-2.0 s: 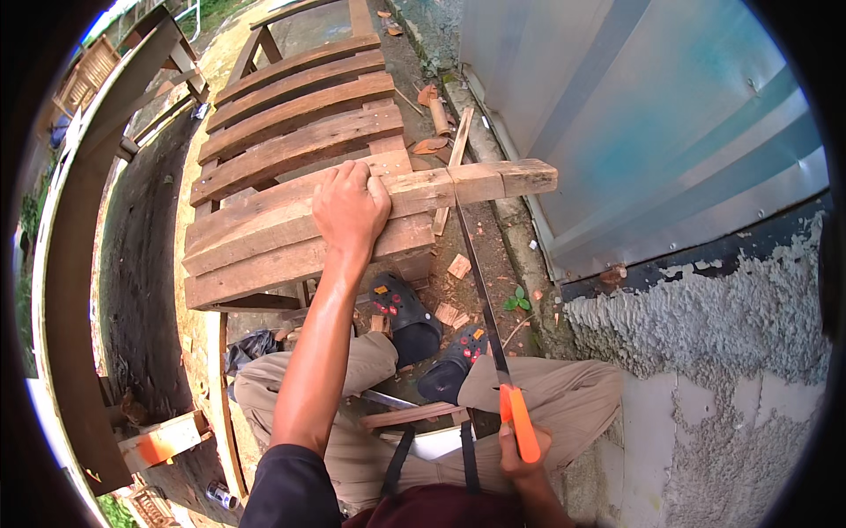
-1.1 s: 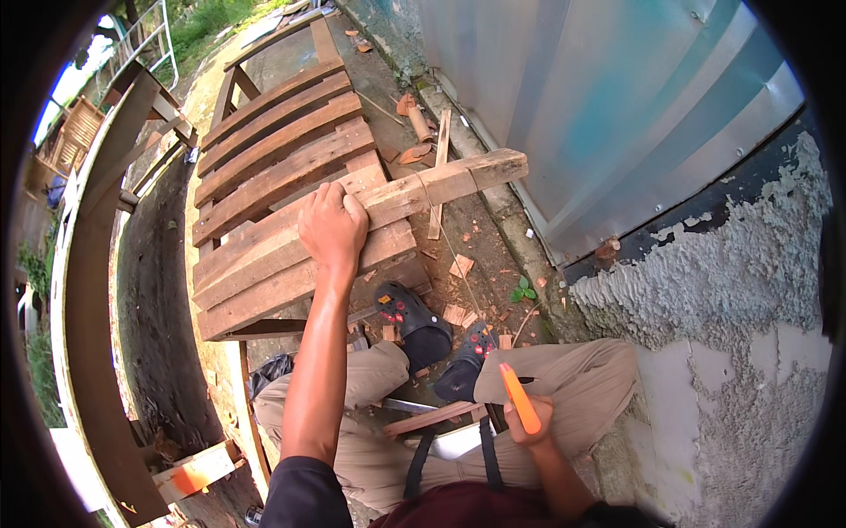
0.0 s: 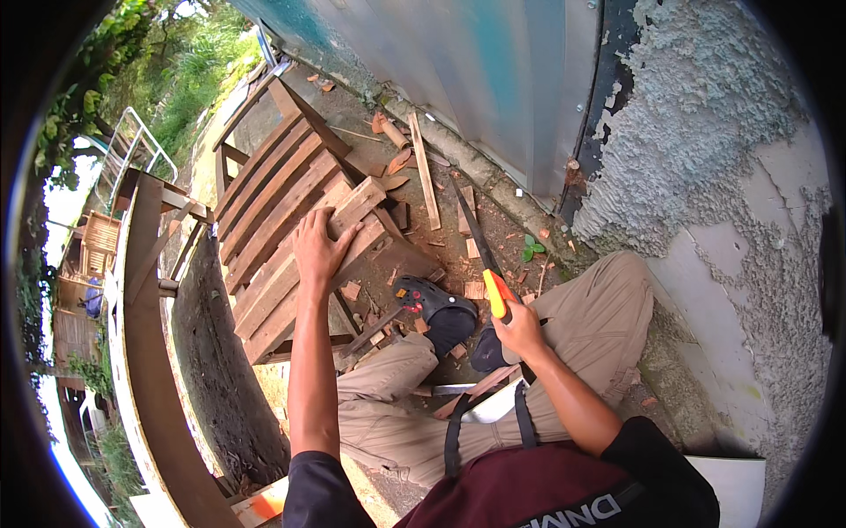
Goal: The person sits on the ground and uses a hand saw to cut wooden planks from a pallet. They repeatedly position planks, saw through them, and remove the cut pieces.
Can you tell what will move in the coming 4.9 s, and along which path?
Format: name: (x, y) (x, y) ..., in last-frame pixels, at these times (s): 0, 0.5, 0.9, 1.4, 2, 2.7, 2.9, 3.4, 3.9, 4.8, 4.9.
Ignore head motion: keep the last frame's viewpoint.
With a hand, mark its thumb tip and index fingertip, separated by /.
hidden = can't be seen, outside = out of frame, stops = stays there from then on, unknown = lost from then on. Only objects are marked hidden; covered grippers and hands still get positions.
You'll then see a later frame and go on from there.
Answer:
wooden plank with peeling white paint: (304, 251) (273, 253) (251, 322) (241, 400) (306, 413) (306, 397) (305, 388) (320, 369) (314, 384) (314, 391) (307, 396)
hand saw with orange handle: (485, 260) (468, 274) (451, 245) (455, 252) (418, 309) stops
claw hammer with wooden handle: hidden hidden (364, 365) (364, 365) (364, 365) (385, 356) (394, 356) (412, 321) (418, 319) (406, 358) (390, 355)
left hand: (358, 225)/(331, 213) (289, 229)/(284, 231) (228, 340)/(248, 298) (223, 423)/(232, 383) (289, 424)/(299, 413) (306, 398)/(297, 391) (306, 388)/(299, 386) (326, 370)/(318, 377) (322, 382)/(305, 383) (317, 388)/(304, 391) (309, 391)/(299, 392)
right hand: (491, 316)/(500, 312) (491, 322)/(497, 315) (482, 286)/(489, 271) (475, 280)/(475, 261) (381, 354)/(384, 349) (400, 364)/(396, 343) (408, 352)/(407, 341) (403, 316)/(405, 320) (407, 317)/(411, 317) (399, 360)/(404, 357) (392, 359)/(396, 353)

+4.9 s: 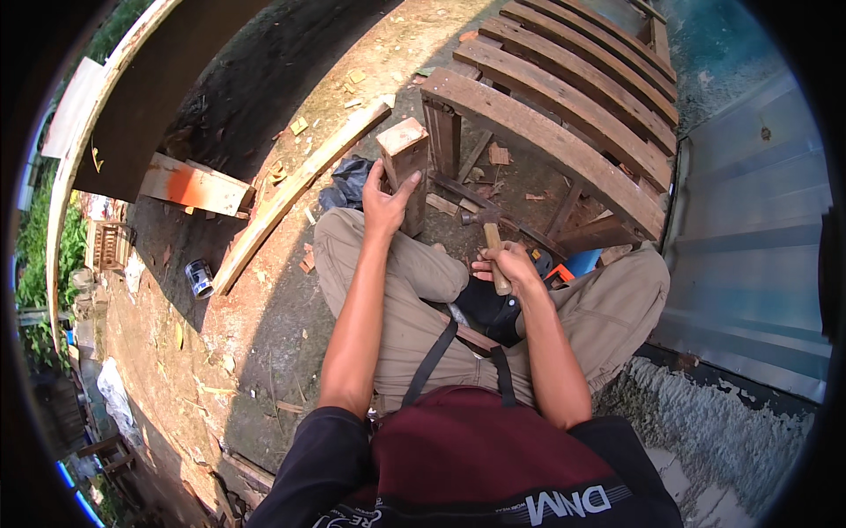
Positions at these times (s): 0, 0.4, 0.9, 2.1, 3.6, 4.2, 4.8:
wooden plank with peeling white paint: (406, 172) (444, 211) (468, 212) (490, 209) (497, 213) (494, 218) (498, 221)
claw hammer with wooden handle: (494, 247) (525, 280) (623, 240) (689, 268) (697, 274) (571, 258) (584, 254)
left hand: (419, 175)/(399, 157) (460, 222)/(446, 194) (476, 227)/(464, 197) (495, 226)/(485, 199) (502, 232)/(489, 205) (504, 235)/(492, 209) (500, 241)/(490, 213)
right hand: (484, 247)/(487, 245) (515, 304)/(533, 286) (581, 281)/(576, 274) (636, 294)/(594, 278) (657, 317)/(612, 291) (589, 287)/(577, 316) (607, 289)/(586, 328)

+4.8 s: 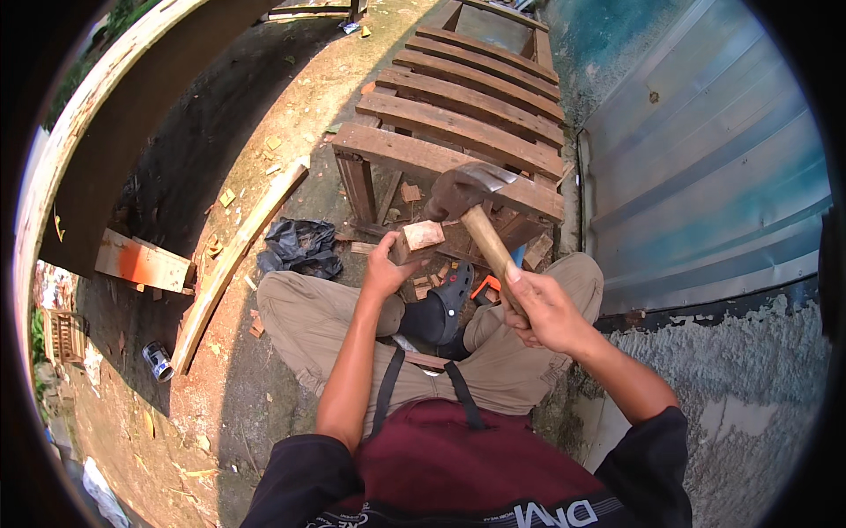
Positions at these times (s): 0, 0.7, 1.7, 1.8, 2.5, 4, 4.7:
wooden plank with peeling white paint: (419, 247) (409, 242) (420, 249) (422, 249) (373, 252) (328, 252) (318, 291)
claw hammer with wooden handle: (486, 240) (607, 187) (556, 211) (516, 236) (489, 242) (431, 292) (407, 293)
left hand: (424, 264)/(410, 242) (419, 260)/(403, 239) (424, 260)/(408, 235) (426, 260)/(410, 235) (393, 255)/(374, 236) (230, 291)/(245, 268) (202, 326)/(228, 293)
right hand: (515, 263)/(512, 304) (605, 250)/(555, 272) (541, 260)/(519, 281) (516, 270)/(505, 296) (502, 269)/(496, 300) (428, 289)/(427, 291) (428, 263)/(419, 271)

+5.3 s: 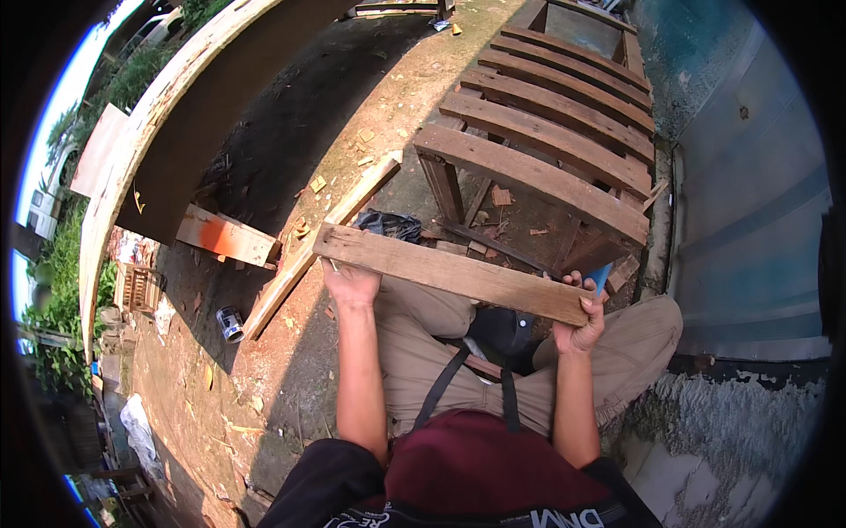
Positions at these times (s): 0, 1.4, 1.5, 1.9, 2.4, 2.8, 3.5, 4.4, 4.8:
wooden plank with peeling white paint: (452, 272) (498, 273) (488, 273) (457, 289) (458, 298) (478, 301) (485, 306) (466, 288) (458, 259)
left hand: (314, 251)/(336, 225) (342, 219)/(349, 220) (339, 223)/(345, 224) (330, 234)/(339, 255) (327, 231)/(342, 260) (333, 234)/(339, 253) (342, 237)/(343, 239) (330, 234)/(350, 249) (300, 215)/(326, 205)
right hand: (591, 297)/(587, 283) (644, 273)/(625, 295) (642, 270)/(624, 293) (638, 268)/(613, 288) (637, 270)/(616, 298) (633, 272)/(607, 302) (639, 276)/(608, 296) (634, 270)/(617, 271) (621, 255)/(604, 262)

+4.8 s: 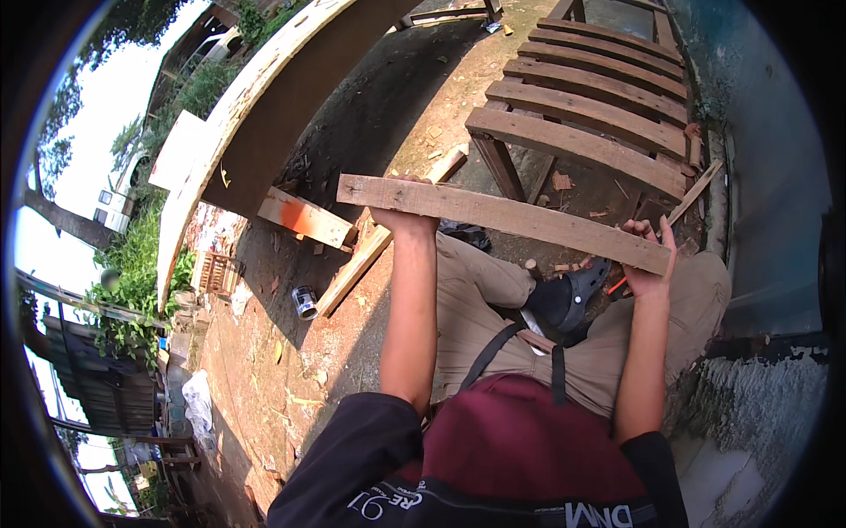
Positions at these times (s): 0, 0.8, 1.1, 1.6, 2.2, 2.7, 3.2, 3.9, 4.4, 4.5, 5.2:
wooden plank with peeling white paint: (506, 216) (560, 205) (564, 199) (585, 174) (606, 191) (602, 198) (601, 196) (618, 87) (618, 56) (614, 51) (613, 76)
left hand: (373, 182)/(394, 172) (404, 146)/(430, 127) (403, 150)/(433, 128) (417, 127)/(470, 100) (475, 126)/(499, 112) (477, 119)/(481, 111) (455, 127)/(462, 130) (465, 38)/(493, 44) (511, 19)/(521, 26) (511, 23)/(522, 31) (539, 53)/(531, 49)
right hand: (667, 220)/(649, 226) (691, 246)/(679, 241) (694, 243)/(680, 236) (733, 247)/(708, 234) (774, 275)/(757, 236) (769, 268)/(746, 226) (753, 242)/(727, 212) (753, 139)/(716, 118) (734, 99)/(713, 89) (726, 88)/(705, 84) (707, 110)/(705, 122)

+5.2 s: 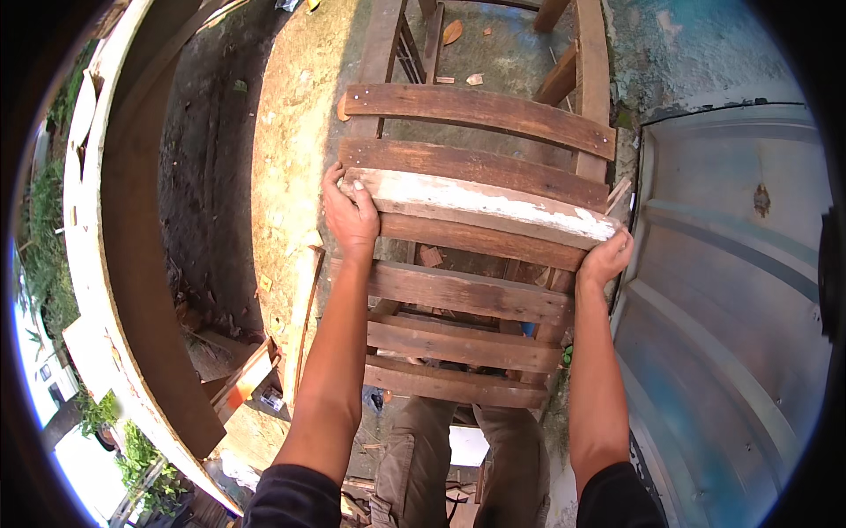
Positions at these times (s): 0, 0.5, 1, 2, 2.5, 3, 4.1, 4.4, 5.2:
wooden plank with peeling white paint: (482, 206) (482, 208) (484, 217) (481, 218) (486, 215) (489, 174) (490, 71) (486, 78) (484, 78)
left hand: (357, 183)/(341, 168) (357, 184)/(340, 170) (363, 191)/(345, 179) (373, 195)/(345, 180) (376, 190)/(351, 182) (349, 157)/(334, 149) (356, 68)/(343, 78) (354, 73)/(345, 84) (358, 74)/(349, 80)
right hand: (624, 229)/(617, 226) (624, 231)/(619, 227) (625, 242)/(621, 237) (621, 246)/(615, 241) (626, 240)/(619, 236) (643, 196)/(636, 193) (611, 111)/(622, 109) (608, 112)/(619, 123) (598, 107)/(622, 124)

